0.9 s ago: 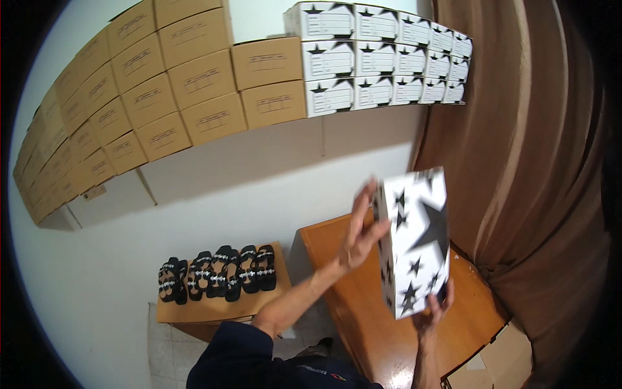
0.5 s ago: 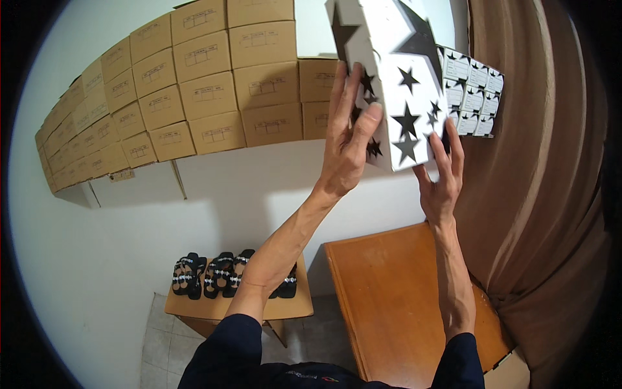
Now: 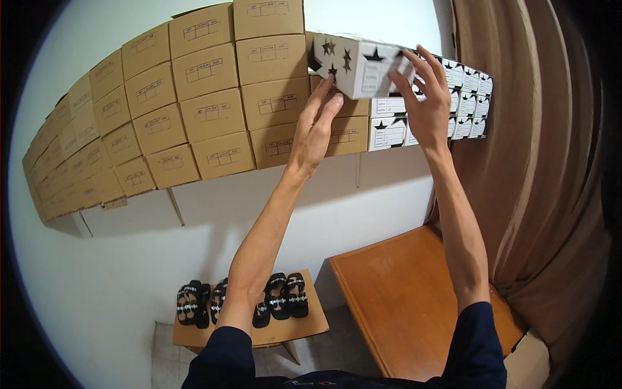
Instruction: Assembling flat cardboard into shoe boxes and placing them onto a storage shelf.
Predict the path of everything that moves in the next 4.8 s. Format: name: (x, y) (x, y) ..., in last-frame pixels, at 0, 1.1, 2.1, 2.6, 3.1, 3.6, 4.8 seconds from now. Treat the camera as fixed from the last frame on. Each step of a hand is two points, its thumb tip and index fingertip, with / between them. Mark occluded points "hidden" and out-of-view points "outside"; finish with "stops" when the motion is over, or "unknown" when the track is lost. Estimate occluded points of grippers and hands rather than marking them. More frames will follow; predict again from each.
white shoe box with black stars: (360, 66) hidden hidden (323, 59) hidden hidden hidden
gray cloth: hidden outside (478, 387) (438, 360) (476, 305) (421, 347) hidden
left hand: (338, 97)/(329, 80) (365, 297)/(362, 279) (435, 380)/(432, 369) (387, 366)/(382, 357) (371, 323)/(371, 313) (389, 299)/(388, 292) outside/(468, 382)
right hand: (392, 78)/(405, 53) (406, 309)/(415, 299) outside (430, 365)/(427, 361) (463, 320)/(469, 314) (404, 359)/(414, 347) outside

